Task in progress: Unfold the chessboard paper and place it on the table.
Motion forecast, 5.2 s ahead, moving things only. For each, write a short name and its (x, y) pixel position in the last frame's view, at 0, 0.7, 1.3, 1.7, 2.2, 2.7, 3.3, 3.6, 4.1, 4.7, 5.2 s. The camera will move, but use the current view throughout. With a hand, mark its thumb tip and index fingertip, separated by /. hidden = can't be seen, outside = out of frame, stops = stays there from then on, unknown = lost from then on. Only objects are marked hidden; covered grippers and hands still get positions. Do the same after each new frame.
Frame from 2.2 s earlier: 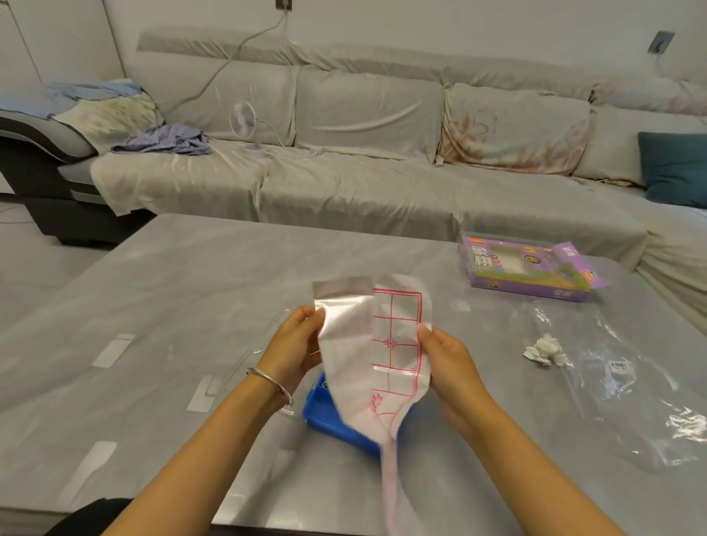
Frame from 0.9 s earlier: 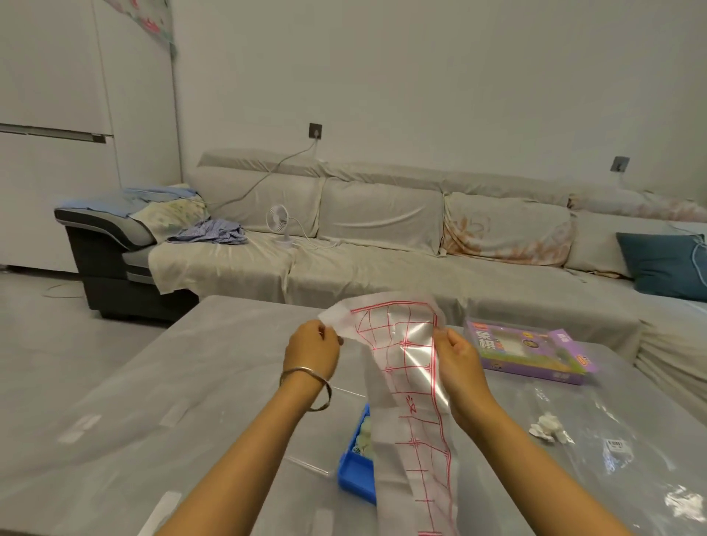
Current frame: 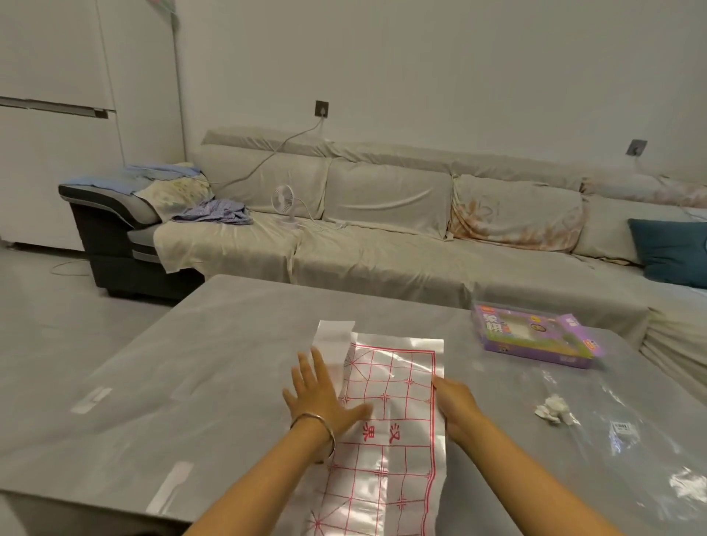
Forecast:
red-lined plastic chessboard sheet: (376, 433) (365, 446) (366, 441) (347, 430) (335, 381) (318, 372) (322, 371) (327, 372) (341, 374) stops
blue plastic tray with clear lid: (422, 420) (422, 420) (422, 420) (422, 420) (422, 420) (422, 420) (409, 430) (459, 438) (523, 411) (510, 379) (477, 396)
left hand: (375, 400)/(313, 346) (328, 421)/(317, 407) (325, 420)/(320, 392) (292, 372)/(292, 367) (253, 343)/(253, 341) (350, 366)/(335, 345) (390, 417)/(370, 386) (393, 417)/(371, 385) (392, 410)/(378, 388) (400, 401)/(384, 390) (357, 363)/(364, 377)
right hand: (417, 379)/(416, 390) (415, 405)/(430, 390) (412, 390)/(426, 378) (412, 386)/(412, 385) (396, 348)/(404, 346) (400, 349)/(408, 347) (439, 429)/(453, 438) (487, 427)/(490, 426) (557, 407)/(550, 396) (545, 367)/(541, 358) (508, 388)/(497, 376)

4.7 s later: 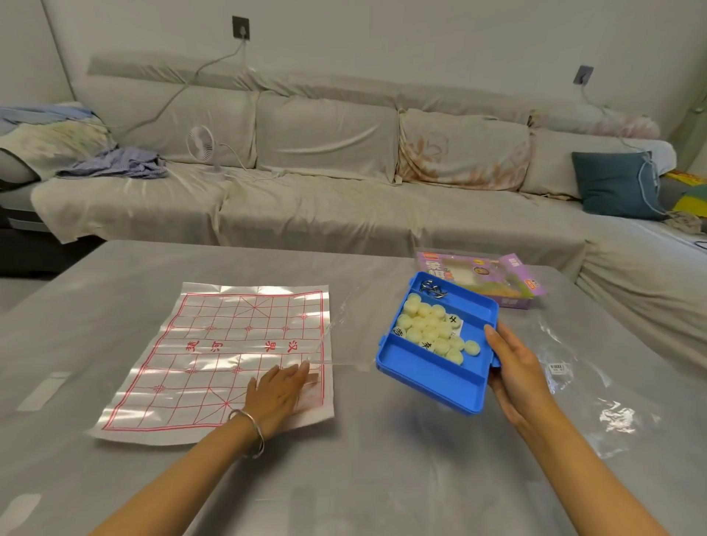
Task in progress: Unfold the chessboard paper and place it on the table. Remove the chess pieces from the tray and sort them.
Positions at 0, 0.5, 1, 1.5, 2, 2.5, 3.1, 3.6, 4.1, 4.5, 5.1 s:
blue plastic tray with clear lid: (439, 341) (405, 362) (362, 418) (373, 423) stops
metal ring puzzle: (431, 287) (431, 287) (431, 287) (431, 287) (346, 373) (339, 372) (397, 339) (431, 314) stops
left hand: (320, 376)/(307, 361) (265, 338)/(280, 351) (243, 374)/(238, 381) (260, 378)/(246, 364) (352, 383)/(341, 353) (350, 390)/(342, 357) (357, 356)/(343, 351) (356, 349)/(355, 353) (343, 413)/(335, 351) (343, 424)/(328, 353) (343, 425)/(330, 356)
right hand: (479, 322)/(476, 310) (440, 347)/(430, 334) (392, 387)/(385, 372) (385, 375)/(393, 357) (346, 373)/(355, 381) (336, 365)/(342, 372) (396, 335)/(398, 336) (426, 309)/(428, 312) (384, 334)/(380, 331) (340, 369)/(336, 372) (333, 379)/(331, 382)

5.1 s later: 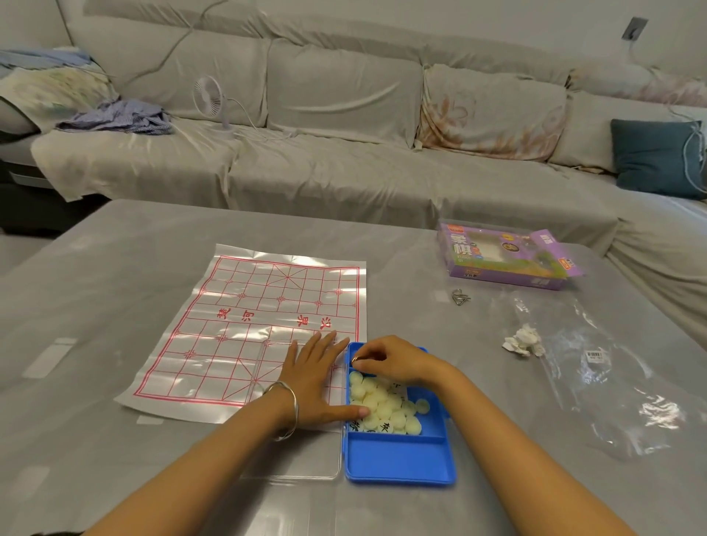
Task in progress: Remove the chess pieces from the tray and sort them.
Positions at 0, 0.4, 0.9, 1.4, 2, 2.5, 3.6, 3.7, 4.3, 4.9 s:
twisted metal wire puzzle: (357, 358) (394, 334) (476, 308) stops
looped metal wire puzzle: (371, 365) (371, 365) (371, 365) (371, 365) (371, 365) (372, 365) (473, 308) (468, 303) stops
left hand: (367, 411)/(350, 333) (381, 374)/(362, 326) (384, 329)/(378, 316) (390, 348)/(375, 318) (368, 413)/(354, 337) (367, 413)/(354, 334) (386, 400)/(370, 330) (387, 417)/(374, 340) (391, 459)/(370, 356) (393, 460)/(370, 355)
right hand: (354, 359)/(350, 361) (390, 318)/(387, 318) (473, 294)/(473, 298) (465, 292)/(470, 286) (367, 364)/(364, 361) (367, 368)/(369, 366) (458, 297)/(457, 303) (438, 314)/(433, 321) (374, 389)/(383, 367) (358, 400)/(377, 377)

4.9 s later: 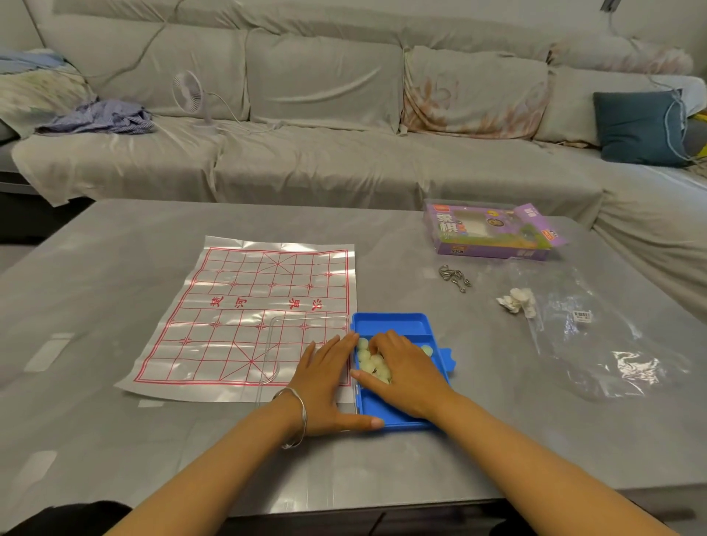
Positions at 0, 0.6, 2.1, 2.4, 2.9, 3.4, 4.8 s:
small handful of pale chess pieces: (378, 365) (382, 366) (129, 297) (102, 325) (110, 327) stops
left hand: (384, 421)/(360, 330) (381, 420)/(360, 330) (71, 342)/(75, 324) (28, 361)/(44, 332) (82, 319)/(76, 294) (340, 350)/(340, 316) (395, 375)/(387, 365)
right hand: (349, 370)/(368, 351) (365, 356)/(373, 358) (108, 290)/(118, 310) (75, 326)/(91, 329) (129, 269)/(123, 264) (406, 317)/(400, 328) (391, 358)/(407, 381)

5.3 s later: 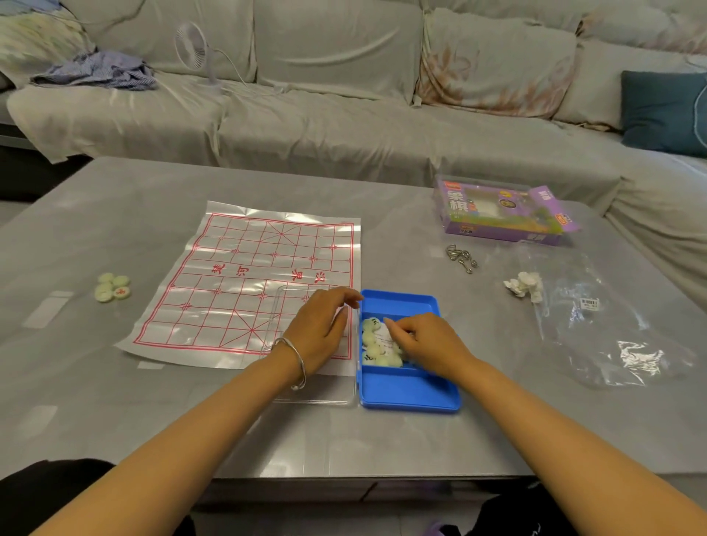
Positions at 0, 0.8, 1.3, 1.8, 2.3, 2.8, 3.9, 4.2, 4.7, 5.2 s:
handful of pale chess pieces: (398, 335) (164, 264) (86, 271) (90, 275) (94, 279) stops
small folded white leaflet: (383, 337) (383, 337) (383, 337) (383, 337) (383, 337) (383, 337) (409, 346) (430, 305) (477, 237) (491, 250)
left hand: (347, 305)/(360, 295) (71, 274)/(72, 254) (72, 284)/(78, 260) (97, 259)/(99, 242) (357, 308)/(356, 278) (409, 349)/(402, 317) (411, 338)/(408, 317) (409, 285)/(407, 292) (402, 232)/(401, 231) (400, 240)/(402, 235)
right hand: (385, 319)/(411, 347) (167, 251)/(156, 262) (89, 262)/(85, 266) (152, 214)/(139, 234) (411, 292)/(399, 293) (407, 336)/(403, 318) (423, 337)/(425, 319) (455, 288)/(461, 282) (491, 245)/(485, 248) (509, 253)/(506, 262)

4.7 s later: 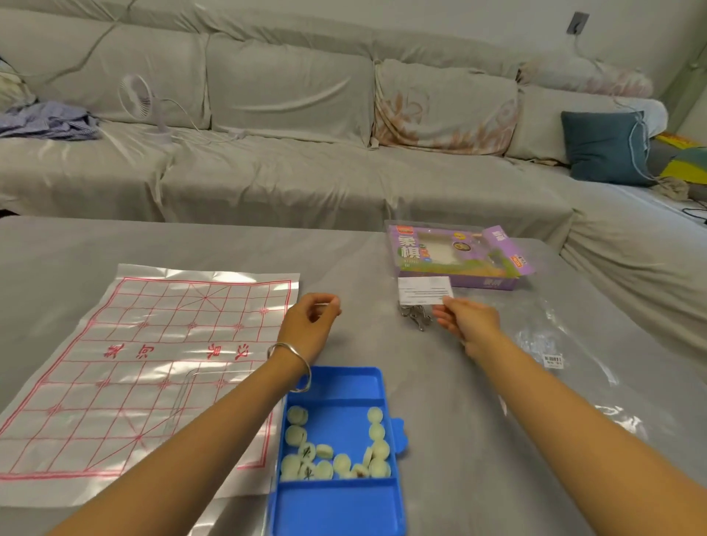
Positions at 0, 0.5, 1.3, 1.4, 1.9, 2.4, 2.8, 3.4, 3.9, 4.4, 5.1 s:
handful of pale chess pieces: (340, 466) (340, 466) (340, 466) (340, 466) (320, 457) (309, 458) (317, 453) (100, 352) outside outside outside
small folded white leaflet: (425, 291) (446, 300) stops
left hand: (334, 296)/(335, 294) (337, 302)/(340, 296) (308, 438)/(321, 400) (294, 442)/(315, 403) (288, 448)/(308, 399) (289, 423)/(306, 398) (265, 409)/(288, 396) outside outside outside (224, 390)/(236, 344)
right hand: (441, 300)/(436, 302) (465, 303)/(462, 313) (352, 390)/(348, 404) (341, 418)/(354, 433) (305, 483)/(335, 457) (287, 471)/(319, 466) (294, 453)/(314, 466) (95, 326)/(88, 361) outside outside (287, 355)/(270, 358)

